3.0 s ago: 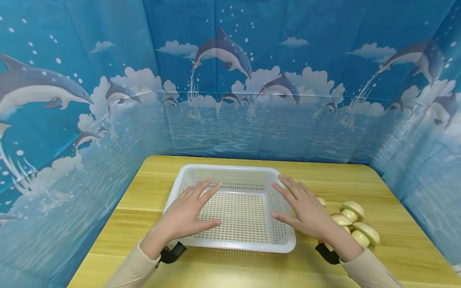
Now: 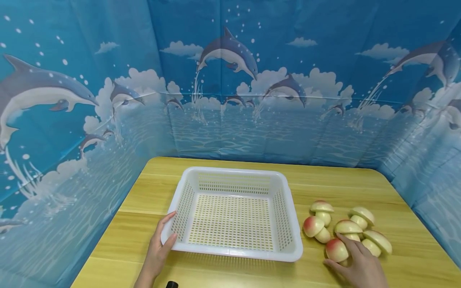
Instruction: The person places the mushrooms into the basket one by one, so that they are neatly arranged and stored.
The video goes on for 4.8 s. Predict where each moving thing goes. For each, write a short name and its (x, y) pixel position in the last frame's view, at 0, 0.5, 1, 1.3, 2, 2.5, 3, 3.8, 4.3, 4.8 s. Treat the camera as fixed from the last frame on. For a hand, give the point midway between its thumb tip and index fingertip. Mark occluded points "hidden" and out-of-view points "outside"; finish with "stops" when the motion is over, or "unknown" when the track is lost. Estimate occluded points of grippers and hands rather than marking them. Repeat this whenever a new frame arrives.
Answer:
red-capped yellow mushroom: (338, 251) (338, 251) (335, 248) (332, 246) (332, 238) (327, 231) (319, 228) (309, 222) (300, 217) (292, 211)
right hand: (336, 249) (337, 247) (335, 244) (331, 243) (332, 234) (328, 228) (321, 225) (310, 220) (302, 216) (293, 210)

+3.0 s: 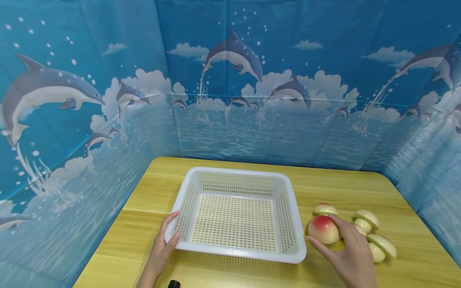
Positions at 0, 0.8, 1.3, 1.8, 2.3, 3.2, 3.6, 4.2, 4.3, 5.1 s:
red-capped yellow mushroom: (323, 230) (314, 224) (305, 219) (297, 213) (289, 209) (274, 197) (270, 193) (264, 182) (261, 178) (240, 173)
right hand: (325, 227) (314, 222) (307, 217) (298, 212) (291, 208) (275, 198) (271, 194) (265, 182) (263, 178) (241, 173)

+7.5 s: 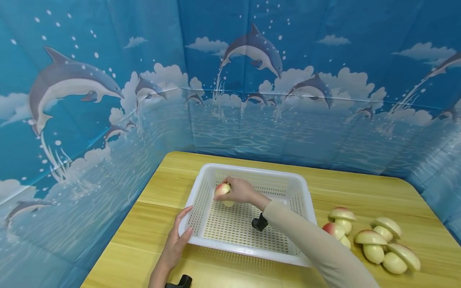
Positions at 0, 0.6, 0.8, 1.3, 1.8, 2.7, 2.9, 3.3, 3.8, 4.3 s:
right hand: (226, 193) (226, 194) (226, 195) (226, 196) (225, 194) (227, 193) (228, 192) (233, 190) (242, 187) (255, 181)

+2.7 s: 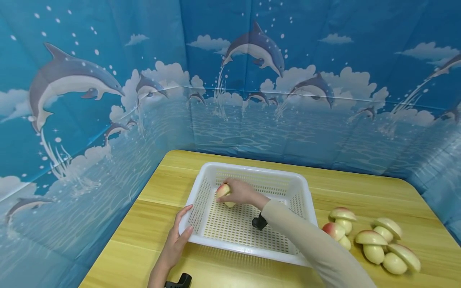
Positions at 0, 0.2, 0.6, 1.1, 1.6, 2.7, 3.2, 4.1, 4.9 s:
right hand: (227, 192) (229, 191) (233, 189) (243, 186) (256, 180) (316, 175) (331, 192) (335, 216) (333, 226)

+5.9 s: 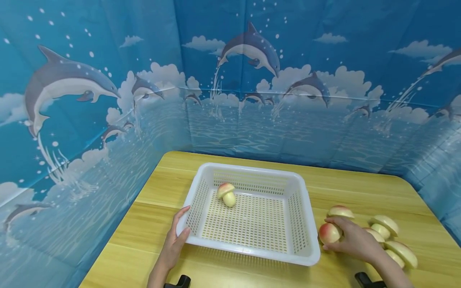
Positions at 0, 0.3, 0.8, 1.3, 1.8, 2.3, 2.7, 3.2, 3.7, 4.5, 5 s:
red-capped yellow mushroom: (331, 234) (330, 234) (330, 234) (330, 231) (331, 230) (333, 226) (334, 221) (337, 216) (337, 209) (327, 194) (316, 190)
right hand: (331, 233) (331, 233) (329, 231) (329, 228) (330, 227) (332, 223) (335, 218) (339, 213) (339, 205) (329, 191) (318, 187)

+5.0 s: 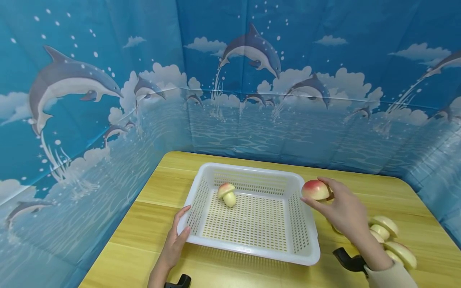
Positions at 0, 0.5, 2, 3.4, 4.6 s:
red-capped yellow mushroom: (316, 190) (303, 189) (276, 186) (259, 188) (252, 195)
right hand: (319, 188) (304, 188) (276, 185) (260, 188) (253, 194)

